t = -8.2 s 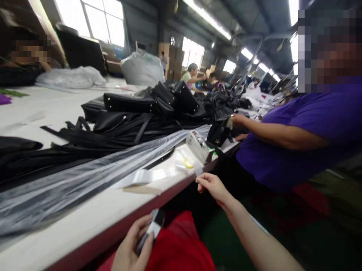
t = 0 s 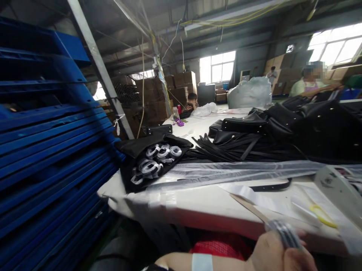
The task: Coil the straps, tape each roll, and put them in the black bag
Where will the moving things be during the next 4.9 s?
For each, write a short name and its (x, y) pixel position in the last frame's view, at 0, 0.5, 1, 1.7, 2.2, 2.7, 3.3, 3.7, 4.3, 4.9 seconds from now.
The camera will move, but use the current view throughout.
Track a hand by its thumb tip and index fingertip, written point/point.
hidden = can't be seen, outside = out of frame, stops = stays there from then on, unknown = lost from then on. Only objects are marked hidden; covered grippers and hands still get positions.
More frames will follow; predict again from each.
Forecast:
black strap in clear sleeve: (284, 235) outside (274, 244) (261, 210) outside (285, 262) outside outside outside outside
left hand: outside (310, 252)/outside outside/(271, 255) (268, 215)/(275, 225) (291, 270)/outside (273, 235)/(286, 264) outside outside outside outside

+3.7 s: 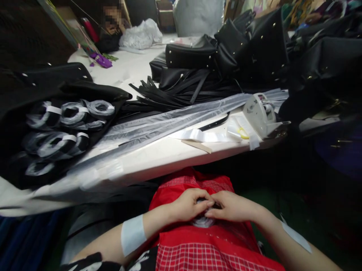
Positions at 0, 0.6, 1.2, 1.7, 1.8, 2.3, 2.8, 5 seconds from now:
black strap in clear sleeve: (204, 215) (197, 204) (197, 203) (198, 204) (198, 207) (202, 211) (209, 214) (203, 212)
white paper strip: hidden hidden hidden hidden (194, 141) (220, 212) (213, 222) hidden
left hand: (211, 202)/(213, 207) (203, 192)/(206, 195) (203, 190)/(206, 194) (204, 192)/(206, 195) (204, 192)/(205, 196) (207, 190)/(209, 196) (212, 197)/(211, 205) (206, 197)/(205, 199)
right hand: (208, 212)/(208, 209) (196, 147)/(196, 146) (198, 146)/(197, 148) (200, 142)/(198, 143) (204, 142)/(200, 142) (227, 212)/(233, 218) (216, 218)/(218, 220) unknown

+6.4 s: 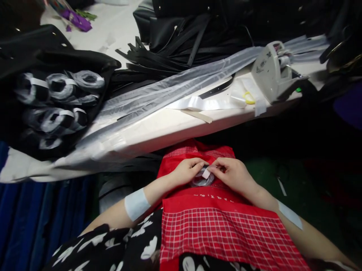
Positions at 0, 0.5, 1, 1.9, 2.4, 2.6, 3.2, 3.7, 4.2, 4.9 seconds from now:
black strap in clear sleeve: (203, 176) (205, 175) (205, 173) (203, 160) (212, 155) (217, 153) (232, 146) (213, 137) (205, 134) (196, 140)
white paper strip: (206, 174) (209, 168) (209, 167) (205, 160) (210, 156) (213, 154) (221, 149) (213, 140) (207, 135) hidden
left hand: (205, 164)/(209, 167) (211, 169)/(209, 173) (210, 167)/(208, 172) (210, 165)/(210, 166) unknown
right hand: (210, 168)/(211, 171) (211, 159)/(214, 170) (208, 158)/(205, 164) (209, 166)/(204, 162) (310, 71)/(307, 68) (302, 67)/(298, 76) (289, 89)/(292, 96) (246, 117)/(245, 121) (213, 138)/(214, 144) unknown

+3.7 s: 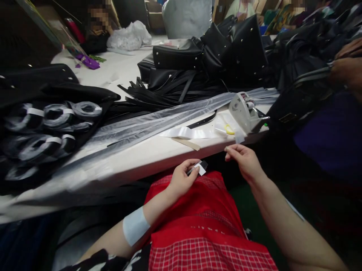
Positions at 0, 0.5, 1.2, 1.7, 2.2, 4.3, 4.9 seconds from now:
black strap in clear sleeve: (199, 168) (193, 165) (187, 170) (40, 139) (47, 123) (53, 120) (53, 120)
black strap in clear sleeve: hidden hidden hidden hidden hidden (196, 175) (205, 191)
white paper strip: (200, 169) (195, 164) hidden hidden hidden hidden hidden
left hand: (201, 168)/(200, 164) (194, 165)/(195, 158) (195, 168)/(194, 168) (58, 143)/(47, 130) (74, 132)/(68, 125) (206, 172)/(211, 171) (202, 194)/(195, 204)
right hand: (226, 149)/(226, 151) (200, 168)/(202, 173) unknown

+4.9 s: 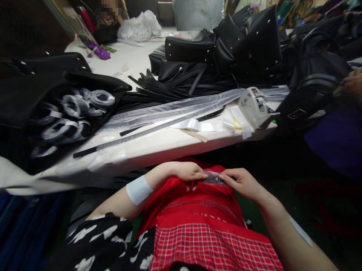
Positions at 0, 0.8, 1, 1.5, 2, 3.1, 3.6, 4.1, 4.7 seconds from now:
black strap in clear sleeve: (212, 178) (214, 182) (215, 167) (236, 166) (238, 174) (208, 145) (225, 164) (199, 123) (215, 149)
left hand: (210, 178)/(202, 189) (206, 178)/(190, 191) (199, 153)/(195, 172) (225, 163)/(223, 170) (240, 175)/(239, 192) (227, 168)/(223, 147) (221, 146)/(231, 178) (187, 101)/(212, 113) (212, 133)/(218, 158)
right hand: (221, 176)/(219, 183) (224, 190)/(224, 186) (231, 176)/(227, 177) (251, 169)/(244, 186) (241, 178)/(238, 160) (222, 198)/(218, 206) (230, 165)/(232, 149) (231, 166)/(223, 167) (230, 156)/(224, 156)

